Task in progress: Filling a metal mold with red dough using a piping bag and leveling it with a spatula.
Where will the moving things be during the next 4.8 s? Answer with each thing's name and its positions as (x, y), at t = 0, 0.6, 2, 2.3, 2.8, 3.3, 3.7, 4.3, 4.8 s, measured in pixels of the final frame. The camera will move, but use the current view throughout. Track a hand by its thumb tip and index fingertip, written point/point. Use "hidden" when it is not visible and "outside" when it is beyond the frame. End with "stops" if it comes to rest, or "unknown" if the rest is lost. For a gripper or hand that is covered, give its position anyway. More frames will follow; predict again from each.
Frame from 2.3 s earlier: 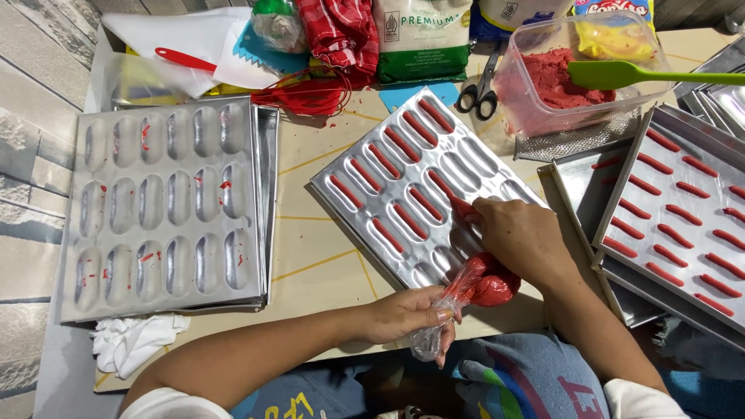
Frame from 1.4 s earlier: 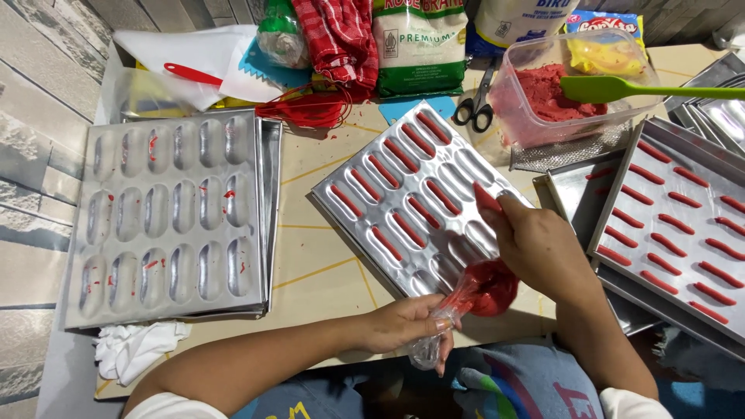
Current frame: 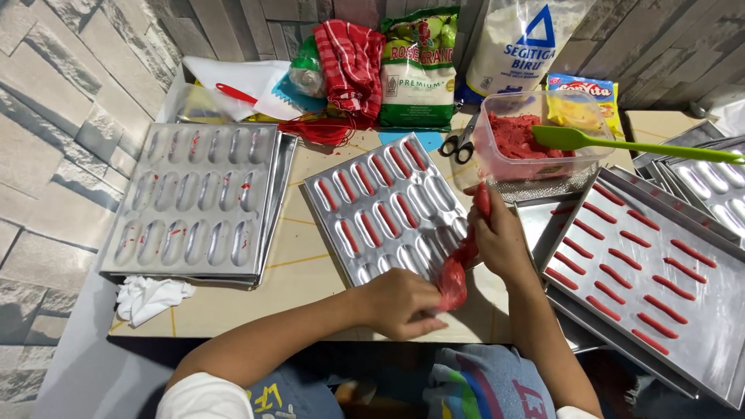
clear piping bag of red dough: (461, 263) (444, 269) (435, 260) (436, 260) (437, 262) (439, 265) (440, 264) (443, 241) (440, 239)
left hand: (441, 324)/(422, 317) (419, 300)/(414, 295) (416, 281)/(408, 278) (417, 282)/(410, 278) (413, 280)/(409, 278) (411, 278)/(408, 279) (410, 276)/(407, 277) (413, 277)/(403, 278) (413, 280)/(400, 280)
right hand: (477, 216)/(466, 192) (452, 219)/(446, 206) (430, 201)/(432, 204) (431, 203)/(432, 207) (435, 208)/(435, 214) (436, 215)/(438, 221) (437, 217)/(440, 223) (448, 211)/(448, 191) (446, 194)/(439, 197)

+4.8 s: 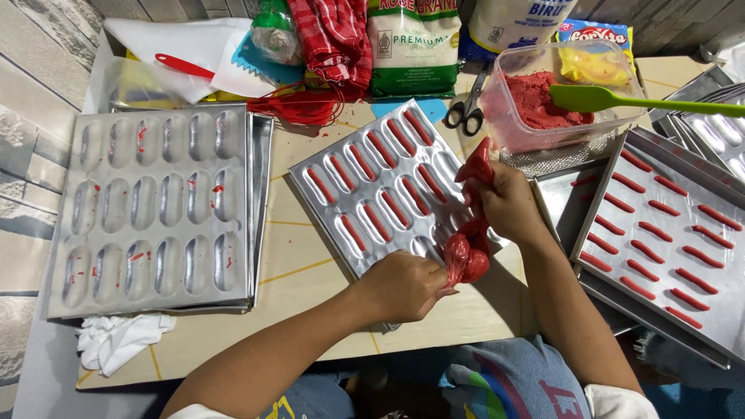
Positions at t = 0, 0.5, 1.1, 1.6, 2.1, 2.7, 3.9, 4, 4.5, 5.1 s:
clear piping bag of red dough: (471, 236) (460, 228) (470, 245) (468, 250) stops
right hand: (470, 181)/(463, 186) (476, 170)/(462, 142) (463, 169)/(477, 177) (463, 203)/(468, 184) (452, 203)/(465, 184) (468, 180)/(466, 165) (466, 178)/(460, 167) (466, 178)/(459, 167) (464, 178)/(459, 169) (465, 183)/(461, 176)

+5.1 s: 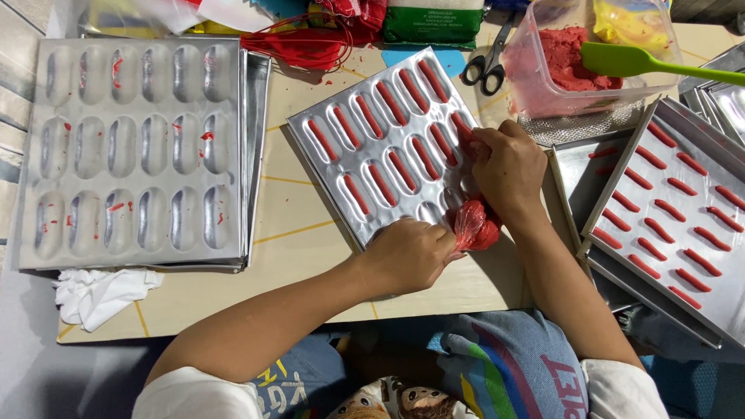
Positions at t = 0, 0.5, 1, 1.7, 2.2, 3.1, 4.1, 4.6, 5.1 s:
clear piping bag of red dough: (474, 221) (476, 222) (478, 222) (478, 226) (480, 229) (491, 200) (467, 187) (507, 193) (517, 209)
left hand: (451, 250)/(442, 246) (450, 249)/(442, 247) (451, 258)/(443, 246) (449, 252)/(443, 245) (449, 255)/(441, 246) (440, 252)/(446, 241) (445, 245)/(450, 246) (450, 252)/(463, 247) (447, 243)/(456, 251)
right hand: (477, 143)/(474, 136) (483, 151)/(480, 146) (482, 154)/(481, 150) (490, 157)/(486, 157) (496, 165)/(491, 163) (529, 129)/(513, 119) (480, 170)/(467, 114) (519, 159)/(501, 152) (547, 150)/(518, 161)

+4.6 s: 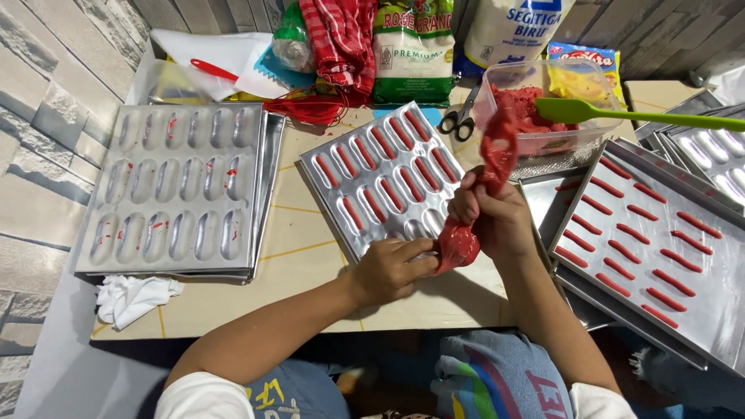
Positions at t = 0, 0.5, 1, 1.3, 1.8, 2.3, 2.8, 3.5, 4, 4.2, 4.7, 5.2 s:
clear piping bag of red dough: (474, 214) (482, 227) (471, 225) (467, 221) (477, 228) (471, 232) (468, 317) (399, 311) (385, 301) stops
left hand: (429, 265)/(440, 262) (424, 256)/(433, 263) (412, 266)/(425, 274) (407, 266)/(425, 267) (412, 265)/(422, 275) (411, 263)/(420, 275) (429, 348)/(419, 322) (371, 306)/(366, 292) (364, 288)/(352, 278) (364, 292)/(350, 281) (361, 288)/(353, 282) (363, 292)/(357, 288)
right hand: (481, 187)/(467, 183) (501, 179)/(481, 189) (520, 167)/(504, 188) (494, 188)/(502, 168) (498, 183)/(498, 183) (497, 205)/(497, 168) (499, 261)/(501, 242) (417, 291)/(415, 272) (407, 284)/(406, 254) (407, 284)/(405, 254) (409, 279)/(407, 266) (403, 278)/(409, 280)

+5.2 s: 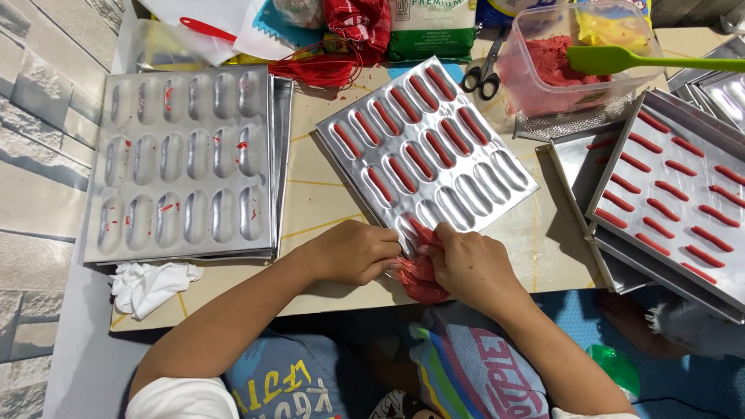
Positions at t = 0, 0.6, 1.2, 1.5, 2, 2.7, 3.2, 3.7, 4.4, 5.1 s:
clear piping bag of red dough: (419, 274) (421, 277) (423, 284) (424, 289) (425, 289) (426, 293) (429, 296) (434, 295) (456, 288) (500, 290)
left hand: (397, 262)/(389, 258) (395, 271)/(380, 270) (396, 286)/(375, 285) (397, 294)/(372, 299) (395, 294)/(371, 297) (398, 294)/(373, 299) (399, 292)/(375, 295) (400, 285)/(393, 287) (397, 284)/(396, 292) (435, 310)/(443, 324)
right hand: (438, 246)/(443, 248) (431, 245)/(440, 257) (433, 248)/(441, 262) (436, 252)/(445, 264) (442, 256)/(449, 268) (446, 265)/(455, 281) (440, 269)/(459, 290) (449, 272)/(467, 296) (499, 238)/(479, 257) (528, 242)/(501, 215)

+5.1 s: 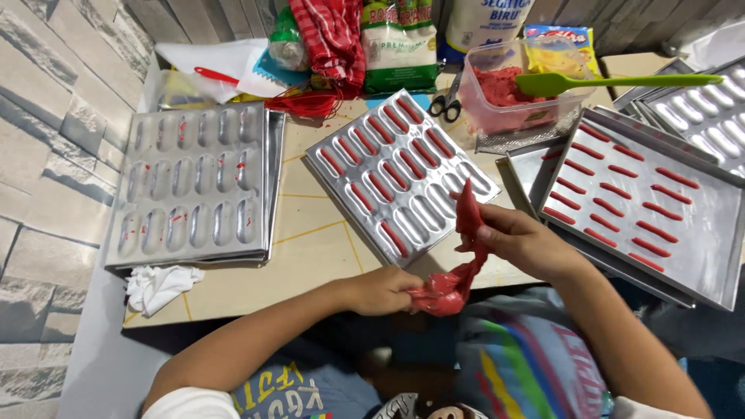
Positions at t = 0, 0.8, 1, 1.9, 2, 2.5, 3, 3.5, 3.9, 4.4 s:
clear piping bag of red dough: (459, 277) (463, 289) (460, 288) (453, 289) (454, 289) (453, 292) (456, 295) (457, 297) (459, 298) (458, 288)
left hand: (405, 299)/(412, 311) (424, 313)/(431, 308) (420, 310)/(427, 305) (419, 309)/(427, 304) (420, 310)/(427, 305) (417, 309)/(423, 305) (416, 309)/(421, 305) (415, 310)/(423, 306) (416, 310)/(426, 306) (417, 294)/(422, 293)
right hand: (478, 231)/(456, 210) (449, 240)/(452, 232) (445, 233)/(456, 234) (420, 232)/(443, 240) (423, 234)/(444, 240) (436, 242)/(448, 246) (442, 248)/(451, 250) (449, 253)/(458, 256) (453, 258)/(463, 258) (453, 254)/(476, 267)

